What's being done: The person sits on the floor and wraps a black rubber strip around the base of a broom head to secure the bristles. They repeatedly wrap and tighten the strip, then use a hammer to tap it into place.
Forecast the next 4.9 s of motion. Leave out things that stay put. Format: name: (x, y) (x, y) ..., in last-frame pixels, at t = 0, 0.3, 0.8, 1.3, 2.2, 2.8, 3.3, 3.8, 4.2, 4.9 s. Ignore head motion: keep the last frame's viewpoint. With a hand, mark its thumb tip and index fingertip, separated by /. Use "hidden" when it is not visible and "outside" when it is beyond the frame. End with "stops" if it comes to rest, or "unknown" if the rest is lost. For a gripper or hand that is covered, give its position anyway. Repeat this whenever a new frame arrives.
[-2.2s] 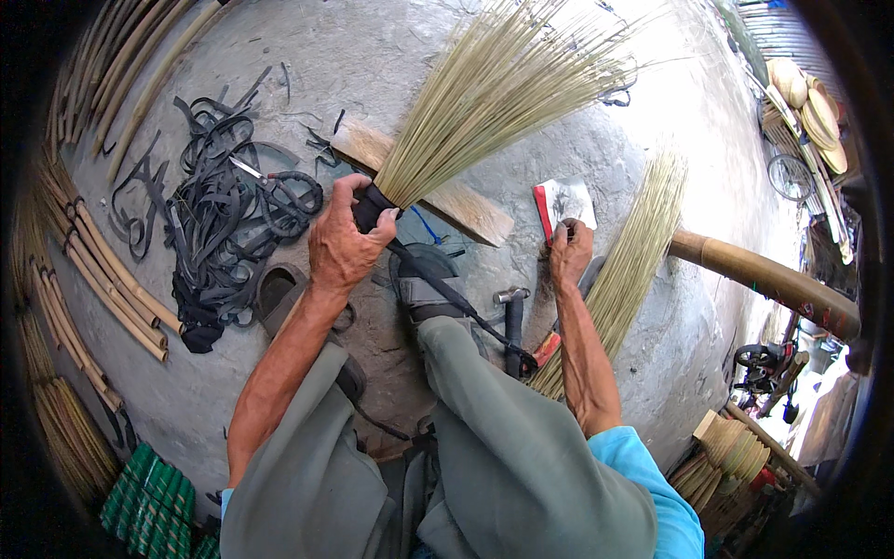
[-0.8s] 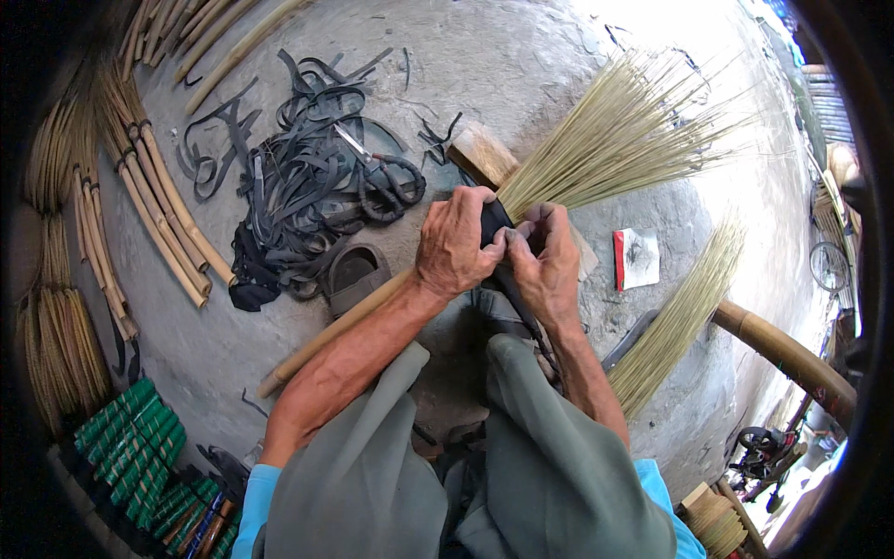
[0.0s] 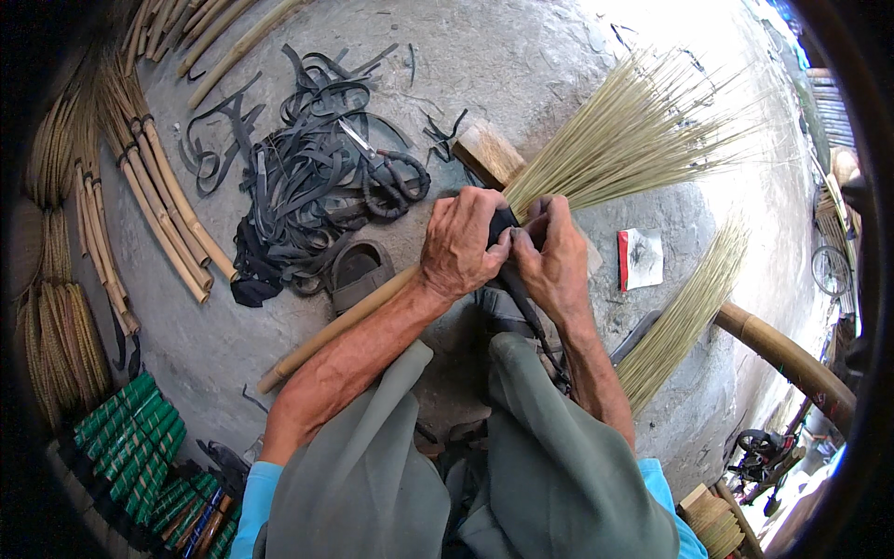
wide black rubber strip: (504, 249) (497, 230) (503, 219) (503, 220) (503, 221) (497, 217) (505, 213) (500, 206) (498, 206) (490, 212)
hammer with black handle: hidden hidden hidden (582, 344) (590, 273) (556, 249) (572, 248) (549, 241) (548, 239) (576, 325)
left hand: (504, 233)/(502, 200) (502, 230)/(506, 209) (517, 222)/(515, 211) (515, 224)/(513, 208) (517, 220)/(513, 206) (512, 215)/(508, 201) (516, 223)/(495, 182) (516, 220)/(489, 178) (514, 217)/(486, 173) (481, 241)/(459, 196)
right hand: (525, 231)/(538, 214) (517, 224)/(524, 203) (572, 310)/(587, 301) (573, 380)/(585, 370) (570, 313)/(579, 289) (560, 304)/(566, 270) (561, 294)/(570, 265) (554, 286)/(559, 255) (558, 284)/(560, 248) (567, 359)/(572, 346)

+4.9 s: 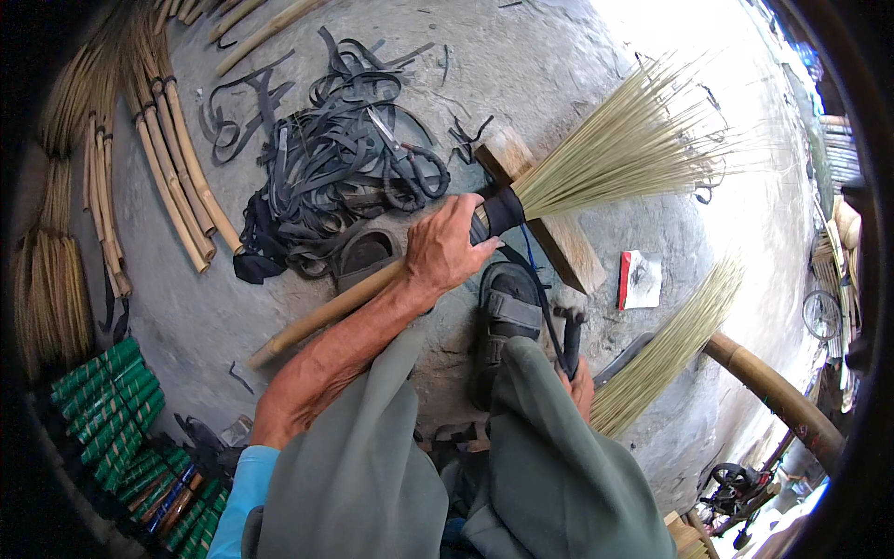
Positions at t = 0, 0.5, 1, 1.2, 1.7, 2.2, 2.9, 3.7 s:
wide black rubber strip: (506, 217) (505, 231) (492, 228) (487, 232) (530, 262) (508, 259) (504, 233) (494, 232)
left hand: (493, 244)/(478, 198) (479, 240)/(477, 188) (491, 219)/(468, 182) (468, 217)/(470, 197) (459, 218)/(460, 205) (459, 218)/(459, 209) (458, 222)/(457, 215) (470, 235)/(464, 197)
right hand: (560, 370)/(566, 358) (509, 261)/(524, 241) (498, 279)/(486, 308) (495, 289)/(484, 317) (646, 425)/(620, 424) (591, 441)/(593, 431) (531, 253)/(517, 264) (506, 267)/(500, 284)

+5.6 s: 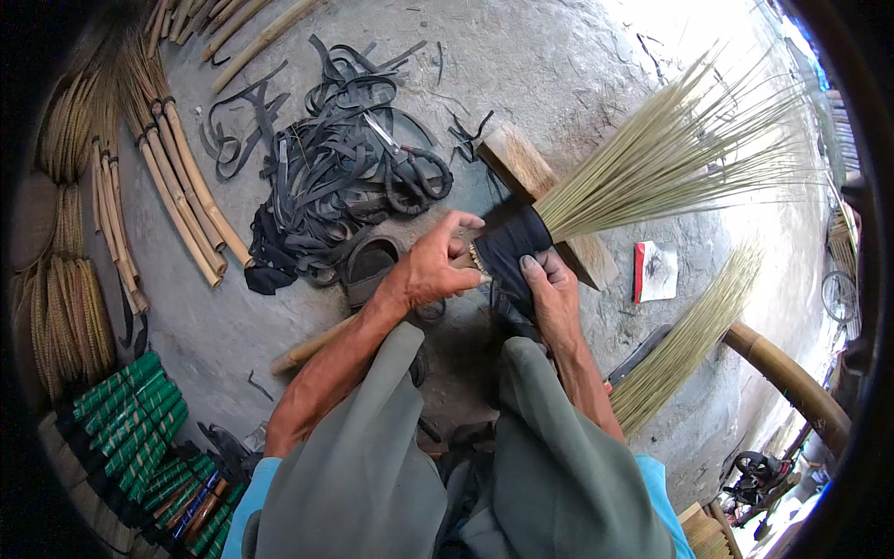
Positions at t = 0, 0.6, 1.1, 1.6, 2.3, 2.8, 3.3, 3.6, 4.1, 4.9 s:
straw broom with bamboo handle: (550, 218) (557, 217) (551, 220) (543, 207) (537, 198) (525, 183) (523, 179) (503, 156) (533, 190) (548, 210)
wide black rubber strip: (511, 252) (511, 243) (508, 239) (503, 243) (492, 231) (492, 221) (486, 224) (472, 199) (496, 231) (506, 234)
left hand: (482, 277)/(477, 228) (483, 263)/(493, 240) (497, 261)/(474, 238) (492, 251)/(469, 235) (451, 227)/(450, 216) (468, 242)/(461, 211) (442, 237)/(441, 228) (450, 234)/(431, 210) (474, 256)/(451, 209) (469, 269)/(460, 247)
right hand: (523, 254)/(522, 272) (517, 242)/(531, 264) (514, 237)/(507, 257) (518, 253)/(511, 266) (506, 239)/(509, 255) (502, 245)/(496, 258) (508, 226)/(502, 244) (484, 203)/(495, 231) (513, 244)/(510, 260) (507, 248)/(526, 270)

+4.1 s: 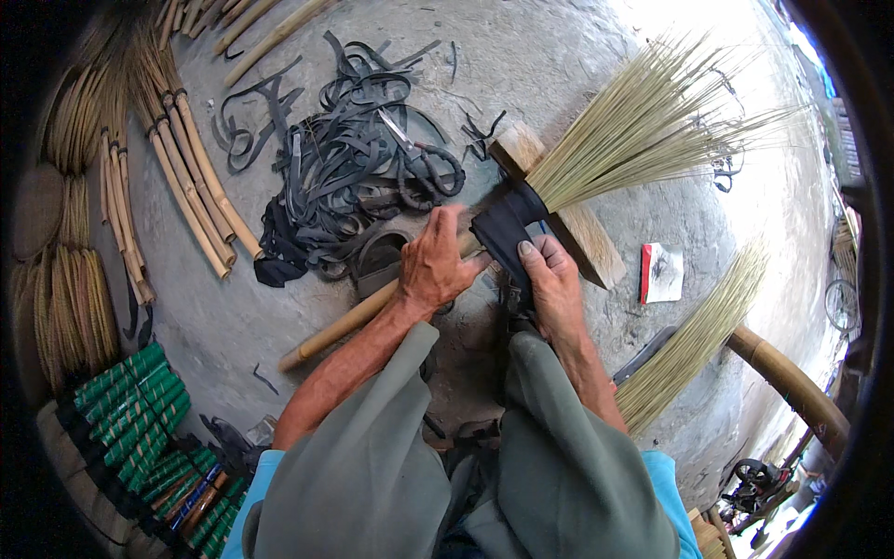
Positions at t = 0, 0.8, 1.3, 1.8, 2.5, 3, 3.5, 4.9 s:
straw broom with bamboo handle: (543, 189) (557, 209) (552, 203) (556, 212) (538, 192) (551, 210) (552, 207) (539, 183)
wide black rubber strip: (507, 228) (516, 232) (510, 240) (512, 242) (499, 221) (508, 234) (508, 247) (502, 212)
left hand: (485, 252)/(463, 206) (479, 265)/(471, 243) (482, 258)/(469, 230) (474, 273)/(476, 263) (471, 259)/(459, 242) (475, 263)/(460, 245) (477, 257)/(463, 239) (467, 249)/(460, 219)
right hand: (523, 242)/(520, 257) (518, 245)/(536, 267) (530, 271)/(524, 290) (535, 257)/(536, 270) (502, 232)/(516, 258) (504, 252)/(508, 276) (527, 272)/(526, 291) (504, 229)/(511, 237)

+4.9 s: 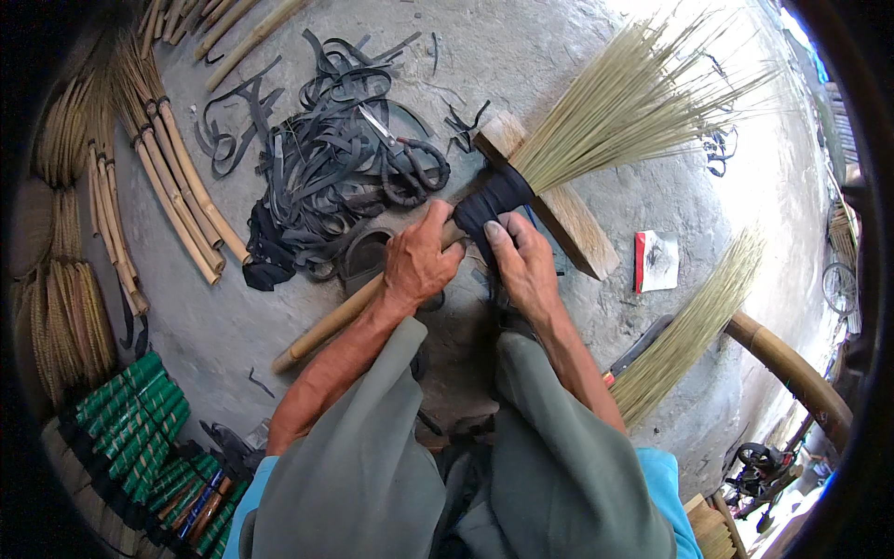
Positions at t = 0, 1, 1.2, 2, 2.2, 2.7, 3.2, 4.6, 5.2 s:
straw broom with bamboo handle: (527, 173) (534, 177) (534, 176) (539, 184) (538, 180) (527, 168) (524, 162) (515, 153) (541, 180)
wide black rubber strip: (489, 205) (493, 217) (494, 212) (490, 224) (489, 224) (481, 204) (489, 196) (480, 190) (503, 211)
left hand: (455, 244)/(447, 214) (460, 251)/(462, 238) (459, 244)/(446, 219) (462, 245)/(445, 233) (464, 244)/(448, 231) (465, 227)/(441, 191) (468, 229)/(459, 199) (454, 231)/(444, 207) (474, 253)/(469, 238)
right hand: (491, 222)/(499, 231) (507, 237)/(515, 247) (504, 231)/(509, 245) (507, 244)/(503, 255) (512, 247)/(511, 257) (501, 240)/(507, 269) (493, 230)/(501, 258) (480, 211)/(493, 231) (498, 235)/(509, 255)

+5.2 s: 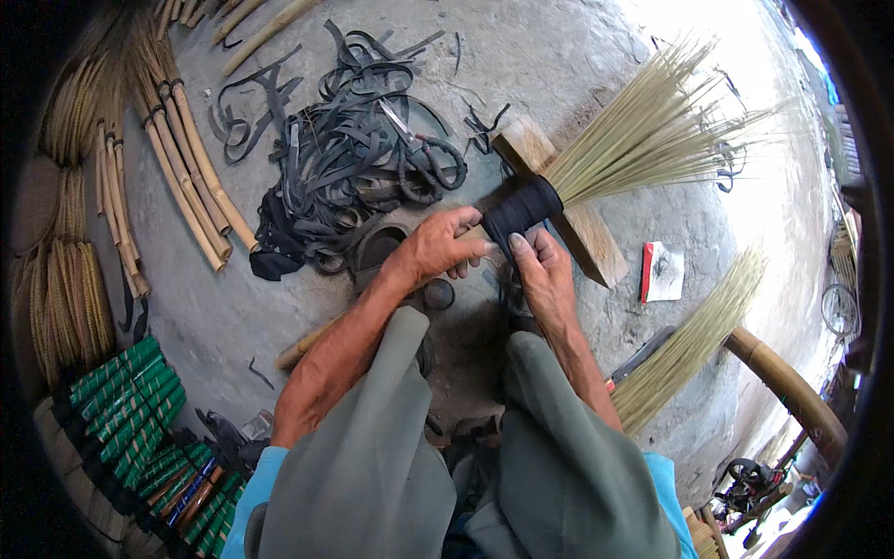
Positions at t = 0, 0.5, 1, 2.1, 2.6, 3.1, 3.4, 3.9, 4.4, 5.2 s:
straw broom with bamboo handle: (557, 186) (563, 193) (559, 188) (548, 173) (550, 178) (538, 159) (539, 159) (545, 160) stops
wide black rubber strip: (518, 214) (526, 214) (513, 221) (513, 200) (517, 200) (508, 186) stops
left hand: (487, 254)/(483, 239) (484, 259)/(469, 243) (480, 246)/(466, 235) (491, 237)/(483, 208) (480, 184)/(476, 228) (472, 170)/(467, 176) (477, 173)/(471, 172) (501, 205)/(483, 186) (506, 214)/(481, 184) (500, 212)/(483, 176)
right hand: (513, 237)/(522, 258) (506, 232)/(521, 252) (513, 237)/(512, 256) (505, 223)/(514, 246) (502, 226)/(514, 246) (499, 214)/(500, 237) (500, 213)/(500, 233) (506, 214)/(503, 233) (509, 223)/(508, 243) (504, 223)/(503, 244)

